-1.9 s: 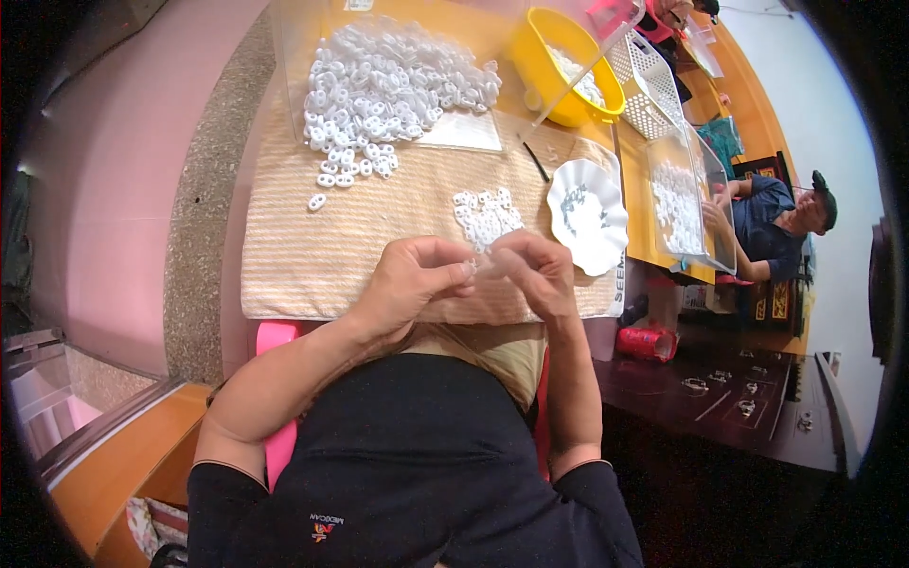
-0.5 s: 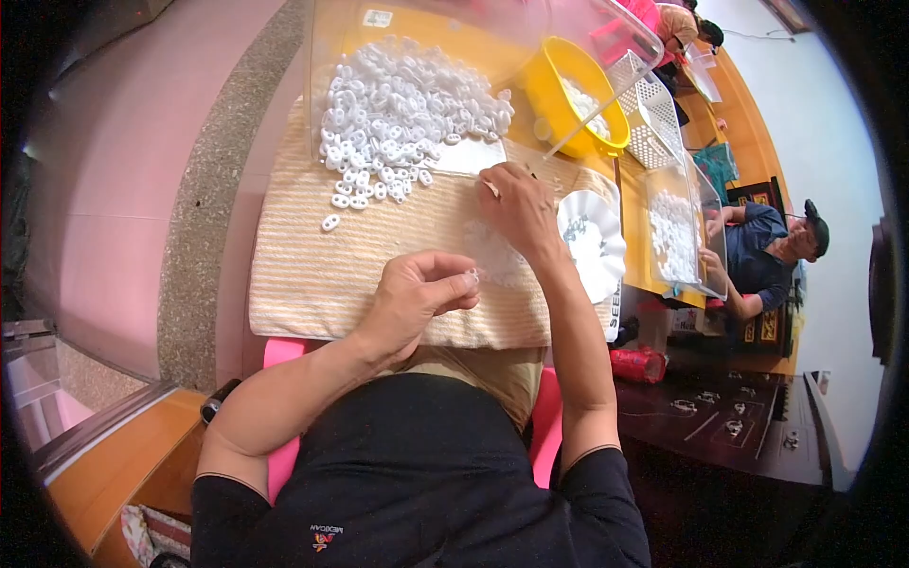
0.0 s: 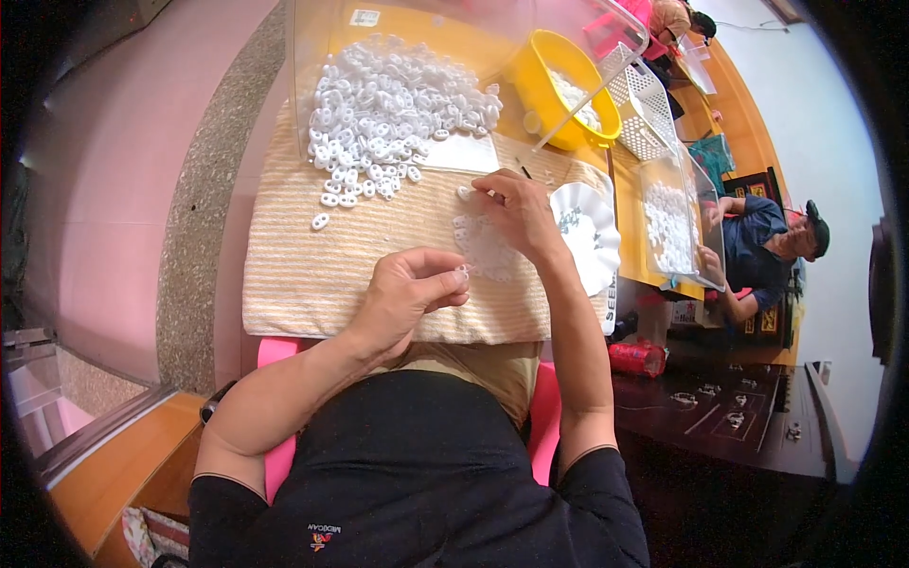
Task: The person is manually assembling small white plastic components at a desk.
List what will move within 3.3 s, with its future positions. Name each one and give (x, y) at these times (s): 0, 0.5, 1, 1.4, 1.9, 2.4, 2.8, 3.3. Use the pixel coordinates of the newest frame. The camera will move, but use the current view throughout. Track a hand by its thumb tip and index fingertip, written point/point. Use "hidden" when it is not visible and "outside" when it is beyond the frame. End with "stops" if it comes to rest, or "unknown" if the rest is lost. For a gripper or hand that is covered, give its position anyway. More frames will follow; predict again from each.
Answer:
white two-hole plastic insert: (464, 193) hidden hidden hidden hidden (486, 230) (480, 256) (475, 265)
right hand: (485, 197)/(481, 185) (468, 200)/(468, 195) (475, 202)/(471, 190) (469, 199)/(460, 187) (461, 195)/(457, 188) (489, 243)/(485, 221) (480, 269)/(476, 242) (474, 277)/(470, 252)

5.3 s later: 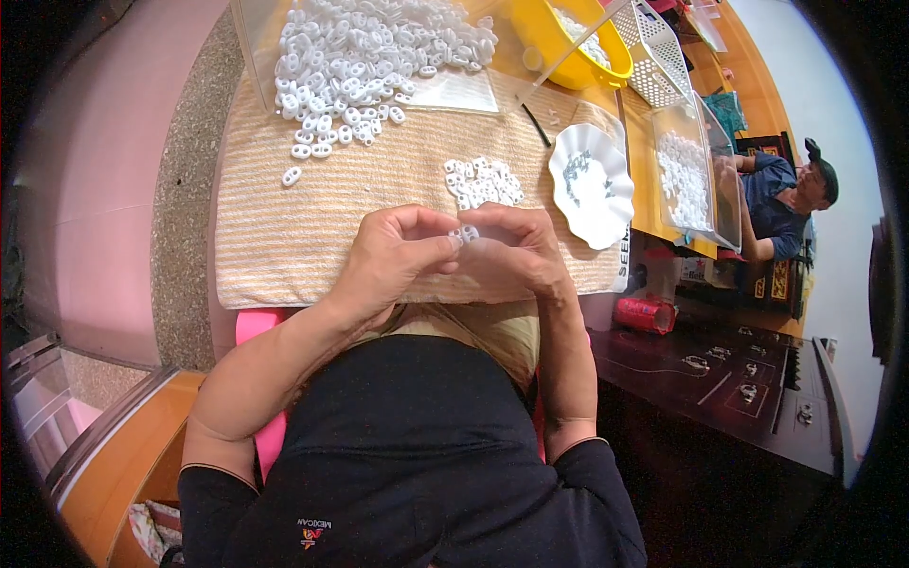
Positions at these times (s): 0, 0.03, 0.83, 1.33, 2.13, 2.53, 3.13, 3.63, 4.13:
right hand: (475, 246)/(461, 221) (475, 246)/(461, 221) (472, 246)/(462, 224) (472, 251)/(462, 224) (470, 247)/(459, 221) (469, 247)/(460, 218) (460, 251)/(458, 221) stops

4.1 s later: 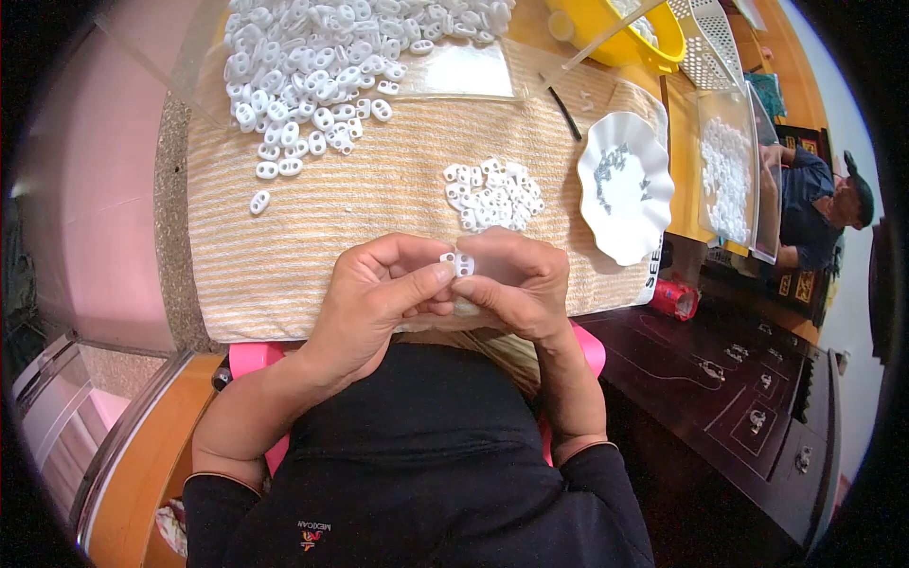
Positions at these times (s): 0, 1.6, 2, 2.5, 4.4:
right hand: (458, 286)/(461, 252) (457, 279)/(460, 250) (460, 279)/(459, 249) (463, 288)/(460, 257) (491, 276)/(479, 259)

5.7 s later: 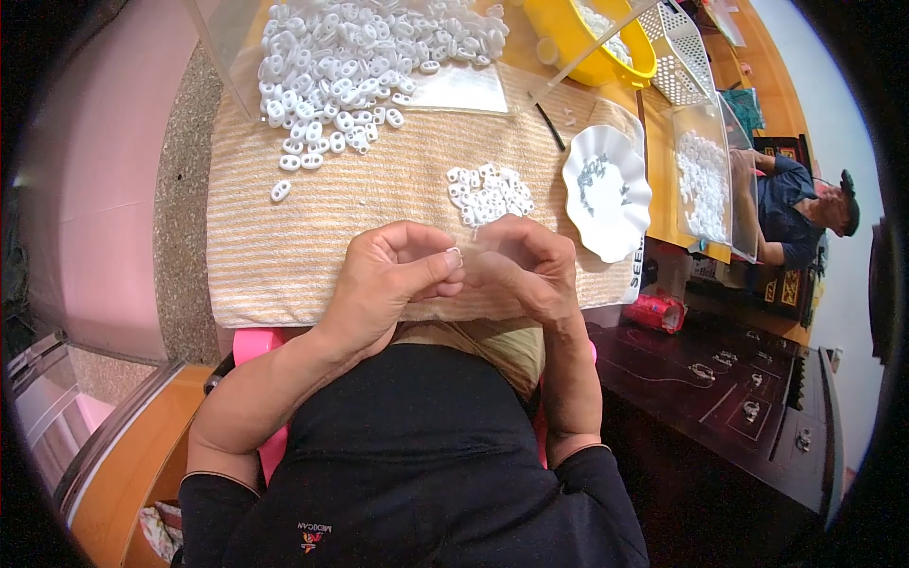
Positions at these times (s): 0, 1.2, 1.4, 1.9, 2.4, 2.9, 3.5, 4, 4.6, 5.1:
white plastic cord-lock housing: (454, 256) (451, 254) (452, 255) (454, 257) (455, 254) (458, 257) (464, 260) (469, 261) (466, 269) (469, 277)
white two-hole plastic insert: hidden (475, 250) (473, 252) (469, 257) (467, 255) (468, 257) (473, 260) (476, 260) (471, 270) (472, 277)
left hand: (450, 256)/(450, 245) (452, 255)/(454, 246) (454, 255)/(456, 248) (453, 259)/(458, 249) (449, 256)/(456, 247) (449, 253)/(454, 247) (454, 255)/(453, 254) (457, 258)/(455, 253) (457, 263)/(447, 268) (457, 272)/(446, 275)
right hand: (481, 261)/(479, 244) (476, 268)/(469, 237) (474, 270)/(468, 240) (471, 272)/(462, 242) (467, 271)/(459, 240) (469, 273)/(461, 241) (469, 277)/(464, 246) (472, 279)/(467, 243) (463, 288)/(460, 252) (462, 292)/(457, 266)

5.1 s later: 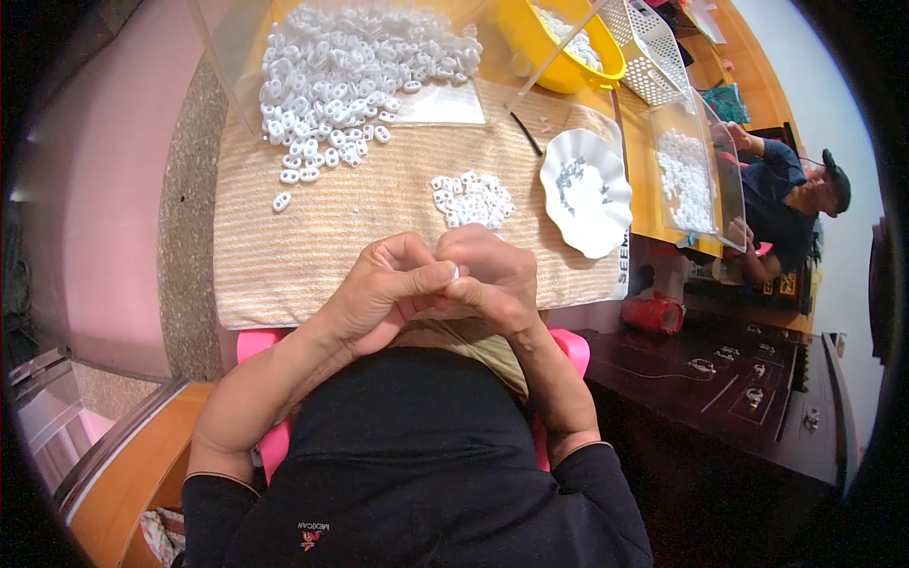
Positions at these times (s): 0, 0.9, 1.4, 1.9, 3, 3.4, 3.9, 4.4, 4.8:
left hand: (443, 266)/(433, 270) (436, 257)/(440, 259) (436, 254)/(440, 257) (437, 248)/(441, 252) (440, 255)/(442, 260) (439, 251)/(440, 258) (436, 249)/(438, 252) (437, 243)/(442, 249) (440, 259)/(440, 266)
right hand: (448, 285)/(443, 263) (447, 283)/(446, 251) (446, 280)/(448, 247) (446, 279)/(450, 241) (445, 280)/(452, 247) (443, 279)/(453, 246) (444, 275)/(451, 243) (446, 277)/(453, 244) (446, 289)/(454, 258)

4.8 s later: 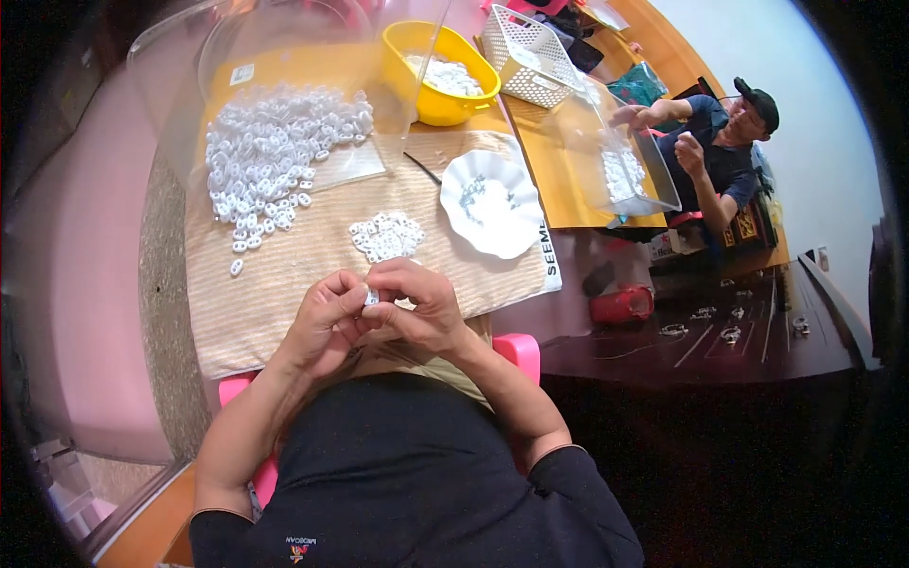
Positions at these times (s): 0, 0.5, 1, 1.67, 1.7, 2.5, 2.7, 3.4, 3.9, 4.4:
white plastic cord-lock housing: (371, 297) (404, 282) (470, 260) hidden hidden hidden hidden hidden hidden hidden
white two-hole plastic insert: (374, 297) (407, 283) (472, 260) hidden hidden hidden hidden hidden hidden hidden
left hand: (358, 285)/(362, 292) (362, 283)/(364, 291) (363, 282)/(362, 286) (368, 281)/(370, 281) (365, 281)/(367, 282) (375, 287)/(373, 287) (375, 286)/(373, 285) (347, 265)/(350, 267) (353, 268)/(355, 268) (356, 271)/(360, 266)
right hand: (372, 310)/(369, 282) (405, 295)/(408, 270) (470, 268)/(474, 248) (475, 101)/(486, 88) (460, 116)/(467, 103) (331, 159)/(331, 155) (338, 161)/(340, 159) (362, 265)/(356, 254) (369, 274)/(363, 265) (373, 275)/(366, 265)

